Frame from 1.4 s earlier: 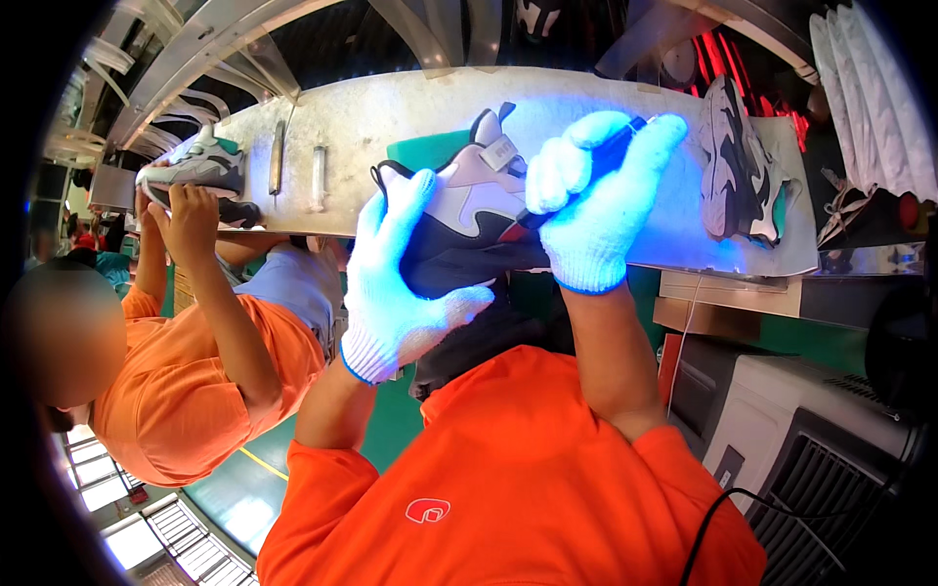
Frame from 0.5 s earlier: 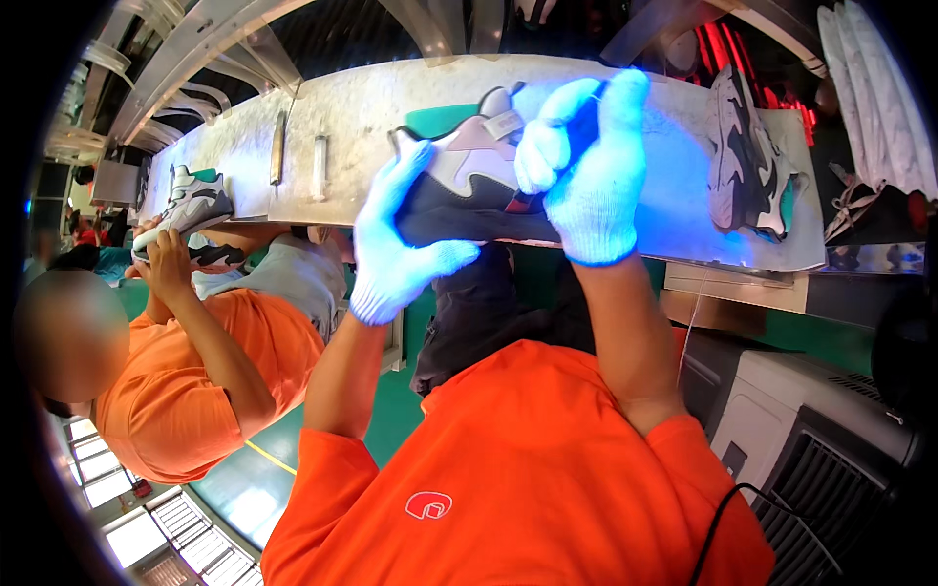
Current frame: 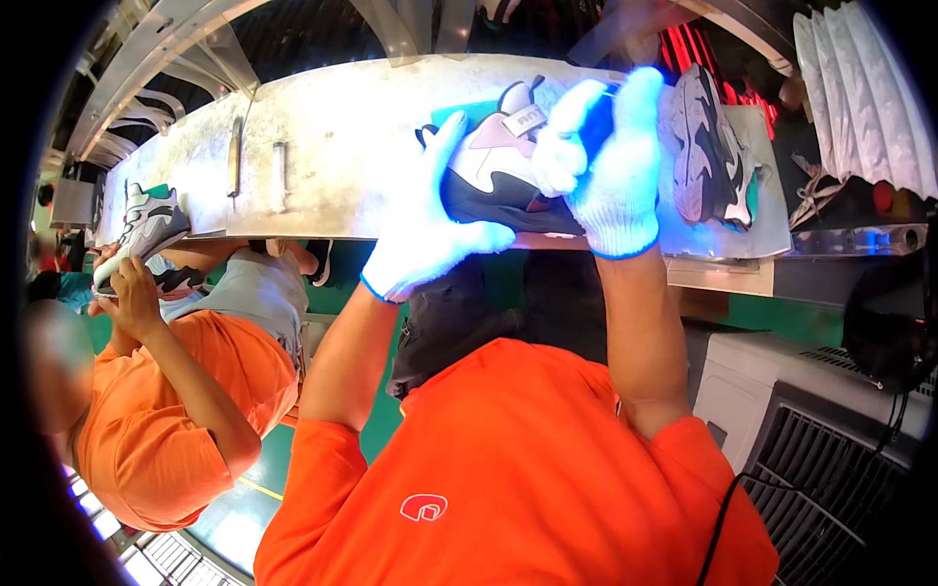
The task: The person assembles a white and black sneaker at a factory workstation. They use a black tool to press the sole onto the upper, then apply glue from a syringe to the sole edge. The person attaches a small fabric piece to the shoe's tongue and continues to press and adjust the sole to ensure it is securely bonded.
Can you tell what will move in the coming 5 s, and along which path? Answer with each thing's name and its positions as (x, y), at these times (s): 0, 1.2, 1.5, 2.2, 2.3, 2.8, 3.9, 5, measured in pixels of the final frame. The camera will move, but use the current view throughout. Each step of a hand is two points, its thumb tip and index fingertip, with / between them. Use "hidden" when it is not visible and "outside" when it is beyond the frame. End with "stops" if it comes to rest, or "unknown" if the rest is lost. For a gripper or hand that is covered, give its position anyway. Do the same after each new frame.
white and black sneaker: (498, 173) (542, 177) (520, 178) (494, 162) (506, 160) (571, 141) (544, 189) (550, 191)
black handheld pressing tool: (591, 132) (680, 196) (564, 211) (542, 164) (585, 137) (655, 172) (626, 172) (616, 177)
left hand: (506, 234)/(459, 123) (509, 219)/(462, 113) (519, 232)/(456, 119) (462, 150)/(439, 96) (466, 134)/(438, 97) (546, 203)/(569, 87) (498, 242)/(543, 130) (516, 237)/(554, 128)
right hand: (655, 78)/(574, 122) (668, 138)/(637, 133) (554, 243)/(588, 166) (541, 185)/(568, 151) (575, 158)/(599, 116) (647, 147)/(638, 130) (686, 101)/(649, 119) (691, 113)/(644, 124)

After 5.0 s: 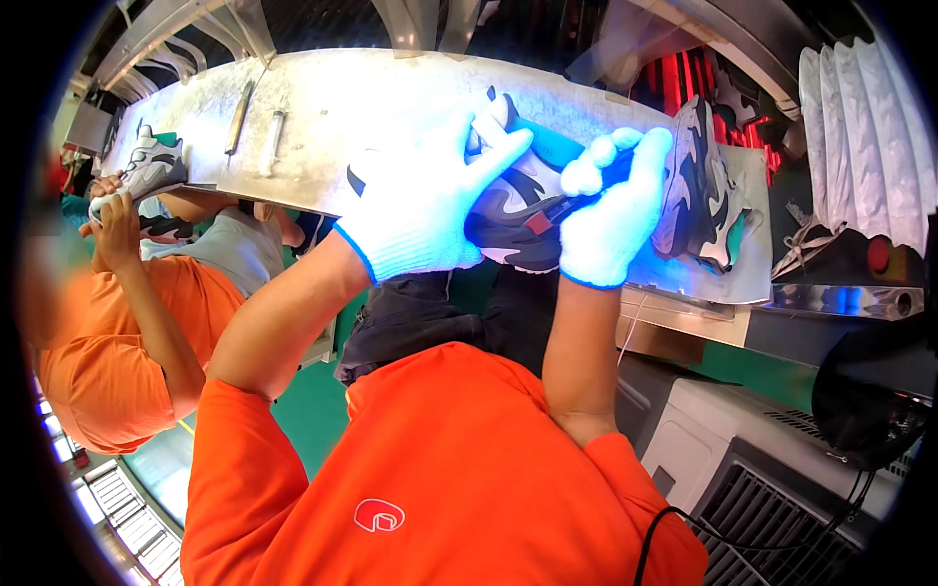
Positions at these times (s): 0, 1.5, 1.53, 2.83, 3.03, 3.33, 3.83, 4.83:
white and black sneaker: (513, 198) (522, 204) (519, 204) (483, 220) (481, 216) (481, 213) (478, 194) (498, 195)
black handheld pressing tool: (583, 193) (603, 209) (601, 211) (634, 220) stops
left hand: (475, 240)/(526, 135) (495, 259)/(527, 160) (495, 262)/(526, 162) (483, 281)/(489, 212) (475, 282)/(486, 210) (485, 282)/(497, 205) (406, 258)/(415, 150) (466, 223)/(453, 137)
right hand: (672, 137)/(617, 142) (693, 155)/(653, 157) (698, 159)/(658, 159) (510, 287)/(520, 223) (530, 290)/(514, 236) (512, 286)/(514, 216) (497, 245)/(528, 198) (510, 251)/(530, 181)

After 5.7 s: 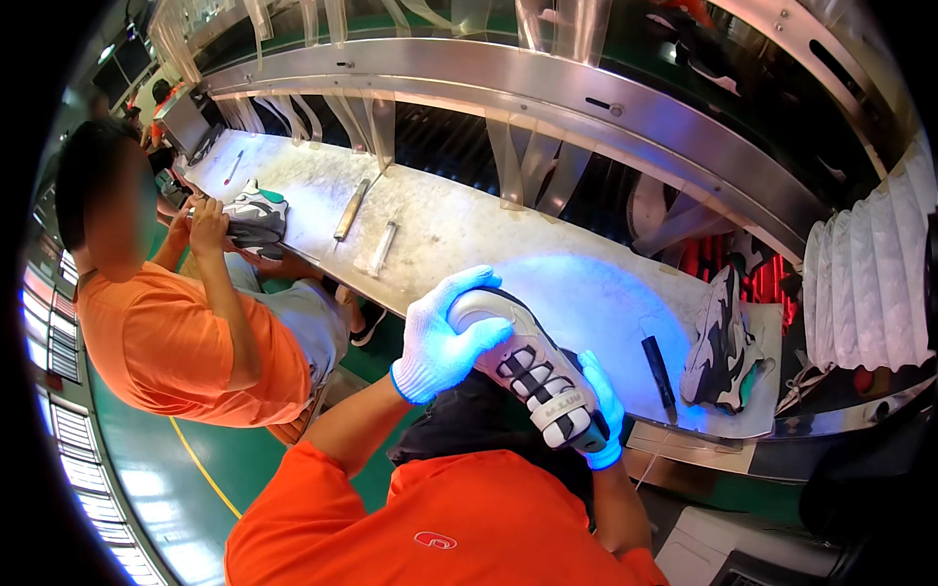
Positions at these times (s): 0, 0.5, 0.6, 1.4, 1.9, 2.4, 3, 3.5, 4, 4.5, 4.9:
white and black sneaker: (531, 369) (556, 286) (559, 284) (567, 280) (554, 321) (791, 33) hidden hidden hidden hidden hidden
black handheld pressing tool: (660, 377) (660, 377) (660, 377) (613, 335) (627, 346) (644, 357) stops
white and black sneaker: (723, 346) (723, 346) (723, 346) (723, 346) (723, 346) (723, 346) (723, 346) (723, 343) (689, 304) (620, 320) (646, 314)
left hand: (504, 328)/(484, 273) (509, 287)/(496, 258) (514, 301)/(499, 253) (533, 309)/(527, 250) (513, 347)/(509, 297) (571, 328)/(565, 264) (579, 410)/(579, 361) (712, 367)/(690, 342) (657, 288)/(676, 308) (539, 352)/(583, 336) (590, 340)/(620, 315)
right hand: (556, 406)/(575, 362) (595, 332)/(637, 305) (634, 338)/(663, 318) (601, 335)/(605, 335) (598, 350)/(613, 310) (801, 128)/(825, 112) (732, 361)/(751, 356) (731, 385)/(732, 381) (763, 292)/(761, 293) (795, 271)/(799, 281) (759, 277)/(766, 277)

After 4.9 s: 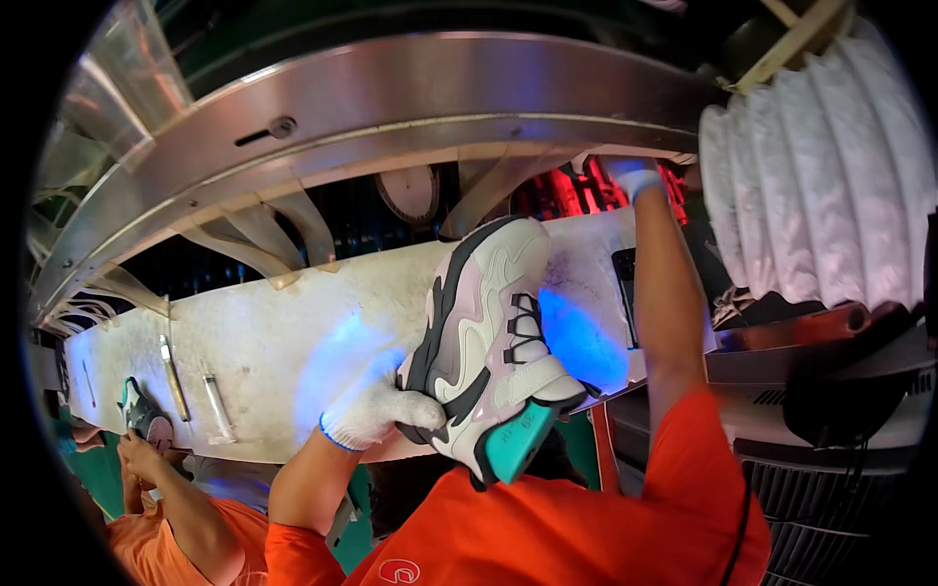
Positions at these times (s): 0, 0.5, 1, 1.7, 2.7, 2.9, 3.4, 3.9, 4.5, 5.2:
white and black sneaker: (487, 349) (534, 395) (555, 356) (635, 164) hidden hidden (552, 171) stops
white shoe upper on teal last: (407, 193) (407, 193) (407, 193) (407, 193) (407, 193) (407, 193) (407, 193) (368, 184) (330, 455) (373, 472)
left hand: (440, 426)/(461, 343) (492, 471)/(483, 369) (468, 412)/(457, 324) (404, 412)/(381, 376) (403, 425)/(383, 397) (400, 413)/(381, 385) (401, 377)/(373, 339) (414, 186)/(356, 158) (315, 440)/(369, 364) (418, 499)/(415, 453)
right hand: (607, 154)/(615, 148) (508, 495)/(542, 428) (584, 381)/(578, 389) (644, 135)/(641, 132) (656, 117)/(657, 120) (634, 105)/(635, 110) (513, 367)/(517, 342) (536, 348)/(552, 327) (366, 167)/(386, 73) (502, 457)/(500, 461)

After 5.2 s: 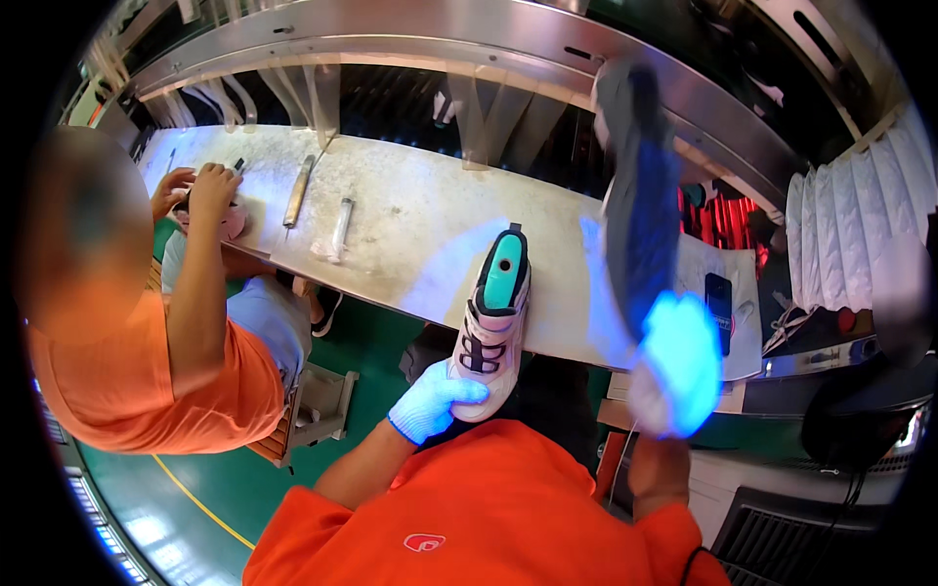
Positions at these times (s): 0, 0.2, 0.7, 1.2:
white shoe upper on teal last: (492, 325) (494, 324) (553, 316) (661, 336)
black and pink shoe sole: (639, 205) (572, 313) (572, 312) (634, 400)
left hand: (483, 392)/(494, 358) (474, 388)/(488, 356) (493, 373)/(515, 362) (621, 347)/(623, 286)
right hand: (630, 334)/(644, 318) (561, 410)/(567, 398) (584, 377)/(591, 362) (656, 389)/(670, 350)

